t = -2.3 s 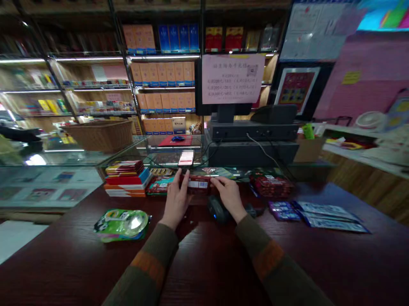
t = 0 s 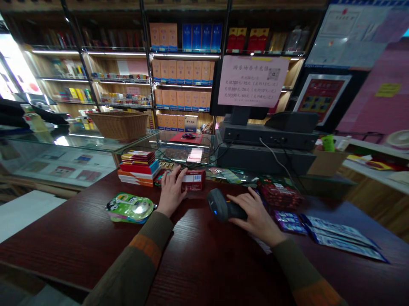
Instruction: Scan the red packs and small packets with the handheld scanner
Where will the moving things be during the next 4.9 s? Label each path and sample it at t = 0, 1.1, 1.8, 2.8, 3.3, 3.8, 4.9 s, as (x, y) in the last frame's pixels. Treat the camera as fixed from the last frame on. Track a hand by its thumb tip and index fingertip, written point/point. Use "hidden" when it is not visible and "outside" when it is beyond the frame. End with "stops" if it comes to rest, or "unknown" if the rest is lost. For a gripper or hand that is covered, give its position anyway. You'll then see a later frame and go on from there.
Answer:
black handheld barcode scanner: (226, 208) (225, 210) (226, 214) (234, 218) stops
red pack with teal front: (190, 180) (191, 180) (190, 179) (202, 184) (204, 182) (209, 175) (173, 174)
left hand: (183, 187)/(186, 170) (183, 187)/(187, 169) (183, 187)/(185, 169) (191, 189)/(197, 173) (194, 189)/(198, 169) (194, 179)/(190, 164) (161, 177)/(163, 163)
right hand: (231, 217)/(227, 198) (228, 220)/(224, 201) (230, 226)/(225, 205) (214, 185)/(213, 183) (217, 183)/(218, 184) (223, 180)/(223, 182) (186, 178)/(185, 178)

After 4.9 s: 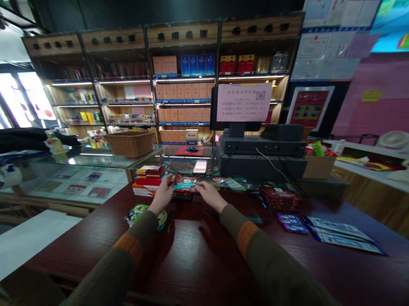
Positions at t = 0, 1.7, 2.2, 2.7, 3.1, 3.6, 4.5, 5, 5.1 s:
left hand: (173, 188)/(174, 175) (169, 188)/(175, 182) (168, 189)/(175, 182) (177, 188)/(183, 181) (190, 190)/(196, 185) (211, 192)/(215, 188) (248, 193)/(253, 189) (264, 199)/(269, 189) (266, 200)/(272, 189)

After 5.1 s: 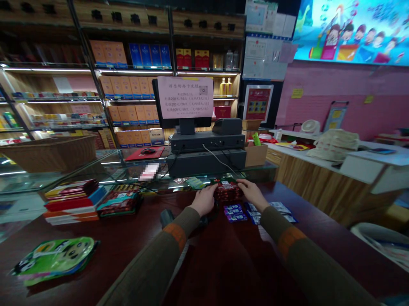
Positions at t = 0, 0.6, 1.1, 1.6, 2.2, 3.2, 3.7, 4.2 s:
dark red snack pack: (229, 187) (228, 189) (216, 186) (185, 185) (158, 193) (154, 198) stops
left hand: (211, 197)/(218, 184) (215, 197)/(220, 190) (201, 196)/(208, 186) (173, 192)/(177, 182) (152, 205)/(141, 183) (147, 212)/(142, 188) (146, 211)/(142, 190) (144, 212)/(141, 192)
right hand: (239, 184)/(235, 182) (238, 187)/(235, 185) (228, 191)/(223, 182) (200, 189)/(198, 186) (172, 189)/(173, 192) (162, 187)/(165, 190) (162, 186)/(163, 187) (185, 196)/(184, 193)

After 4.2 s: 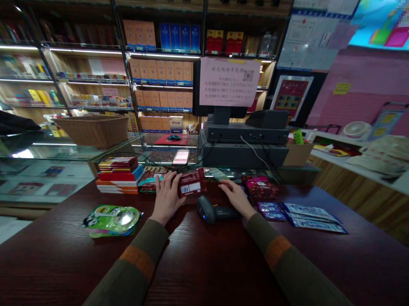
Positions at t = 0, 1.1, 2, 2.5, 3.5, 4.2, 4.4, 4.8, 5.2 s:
dark red snack pack: (191, 183) (189, 182) (190, 183) (189, 182) (193, 183) (193, 179) (192, 177) (185, 174) (170, 174)
left hand: (182, 194)/(182, 175) (181, 194)/(180, 174) (182, 193)/(181, 175) (181, 193)/(180, 174) (182, 194)/(183, 175) (183, 192)/(180, 168) (181, 190)/(178, 168) (174, 188)/(167, 164) (157, 184)/(152, 164)
right hand: (221, 185)/(218, 182) (219, 219)/(214, 203) (213, 224)/(210, 209) (222, 218)/(217, 204) (204, 181)/(205, 182) (205, 177)/(205, 178) (204, 174)/(203, 176) (201, 173)/(197, 173) (189, 173)/(182, 172)

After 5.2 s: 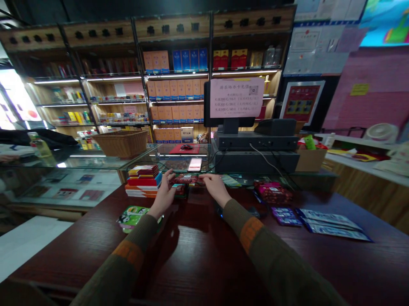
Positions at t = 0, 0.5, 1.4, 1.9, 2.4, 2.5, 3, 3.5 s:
dark red snack pack: (188, 178) (175, 181) (175, 185) (175, 184) (175, 184) (175, 184) (175, 184) (178, 182)
left hand: (176, 188)/(172, 170) (166, 184)/(163, 173) (163, 190)/(170, 179) (162, 189)/(168, 181) (161, 190)/(168, 181) (161, 190)/(168, 181) (160, 191)/(167, 180) (173, 187)/(179, 178)
right hand: (204, 178)/(198, 177) (186, 182)/(185, 182) unknown

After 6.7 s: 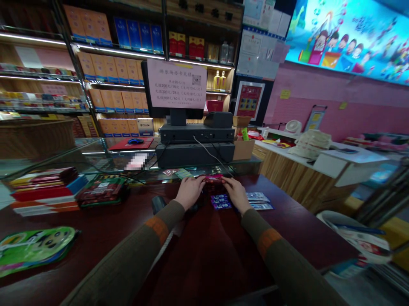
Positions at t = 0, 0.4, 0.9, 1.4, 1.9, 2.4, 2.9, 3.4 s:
red pack with magenta front: (213, 179) (198, 178) (166, 177) (143, 184) (136, 188) stops
left hand: (204, 183)/(205, 178) (188, 181)/(189, 175) (155, 182)/(159, 175) (135, 192)/(139, 179) (130, 201)/(130, 177) (132, 204)/(130, 181) stops
right hand: (225, 183)/(221, 177) (211, 179)/(207, 176) (182, 178)/(180, 177) (160, 178)/(159, 177) (153, 179)/(153, 178) (155, 179)/(155, 181) (169, 185)/(166, 184) (169, 221)/(167, 203)

